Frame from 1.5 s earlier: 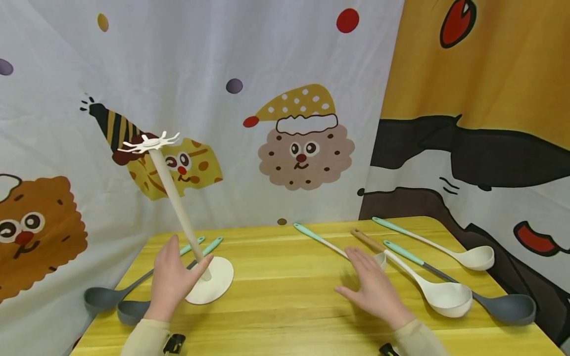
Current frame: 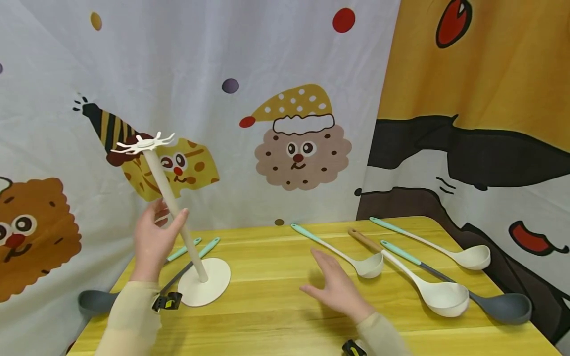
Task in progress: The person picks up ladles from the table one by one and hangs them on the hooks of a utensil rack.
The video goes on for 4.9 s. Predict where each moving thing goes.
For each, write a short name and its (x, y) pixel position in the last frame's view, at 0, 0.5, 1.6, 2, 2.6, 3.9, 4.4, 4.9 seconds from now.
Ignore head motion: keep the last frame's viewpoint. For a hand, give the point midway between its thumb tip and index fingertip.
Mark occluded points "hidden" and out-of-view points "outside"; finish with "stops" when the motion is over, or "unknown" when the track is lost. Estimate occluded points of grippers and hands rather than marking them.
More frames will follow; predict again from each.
white utensil rack: (176, 214) (179, 217) (203, 212) (232, 207) (269, 206) (297, 214) stops
left hand: (176, 204) (176, 198) (201, 194) (233, 187) (272, 185) (302, 194) stops
right hand: (307, 268) (296, 273) (313, 258) (320, 249) (325, 237) stops

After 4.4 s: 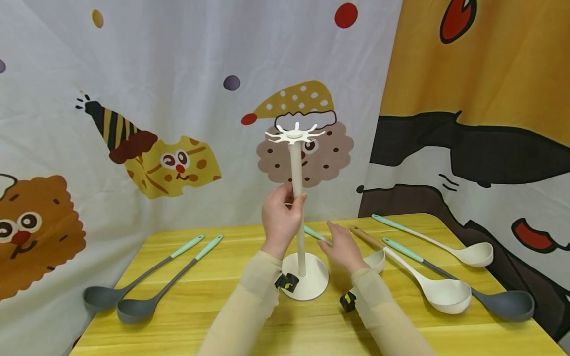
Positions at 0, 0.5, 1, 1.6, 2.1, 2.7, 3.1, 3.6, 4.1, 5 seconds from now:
right hand: (326, 233) (324, 235) (325, 239) (328, 245) (332, 249) (334, 248) (336, 246) (335, 249) (335, 247) (335, 239)

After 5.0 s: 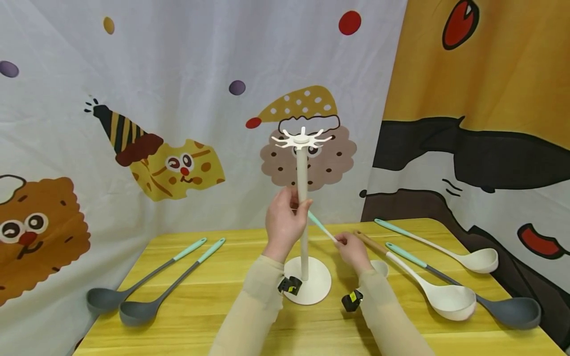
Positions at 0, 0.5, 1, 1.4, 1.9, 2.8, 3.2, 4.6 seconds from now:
white ladle with mint handle: (338, 243) (343, 232) (344, 221) (346, 213) (348, 202) (342, 197) (339, 199) (330, 204)
right hand: (338, 243) (345, 233) (347, 222) (348, 216) (350, 207) (342, 202) (340, 204) (330, 211)

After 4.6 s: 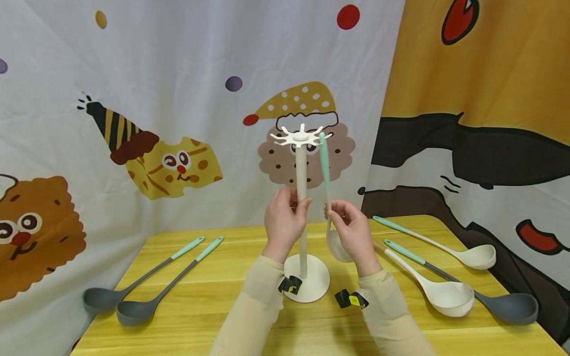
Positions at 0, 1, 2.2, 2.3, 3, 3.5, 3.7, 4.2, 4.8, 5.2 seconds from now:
white ladle with mint handle: (329, 202) (317, 203) stops
right hand: (329, 209) (331, 210) (336, 222) (337, 223) (344, 232) (347, 232) (349, 232) (354, 233) (361, 237) (367, 241)

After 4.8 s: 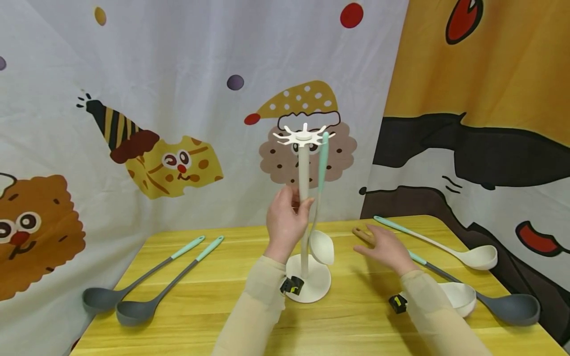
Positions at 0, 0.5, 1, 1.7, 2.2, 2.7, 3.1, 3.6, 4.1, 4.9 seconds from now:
white ladle with wooden handle: (411, 270) (411, 270) (411, 270) (411, 270) (410, 269) (408, 268) (407, 269) (399, 263) (388, 252) (378, 241)
right hand: (362, 237) (368, 241) (375, 247) (387, 249) (388, 250) (388, 251) (387, 255) (378, 251) (372, 239) (369, 227)

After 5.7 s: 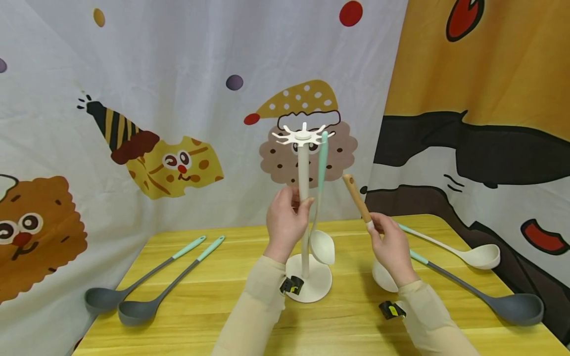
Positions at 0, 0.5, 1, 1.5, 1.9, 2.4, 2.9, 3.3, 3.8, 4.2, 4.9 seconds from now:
white ladle with wooden handle: (374, 233) (373, 226) (372, 221) (371, 216) (368, 213) (364, 213) (355, 214) (348, 214) (343, 214) (339, 216) (336, 216)
right hand: (371, 223) (372, 216) (372, 212) (370, 207) (368, 204) (362, 203) (355, 204) (348, 204) (342, 205) (337, 206) (334, 208)

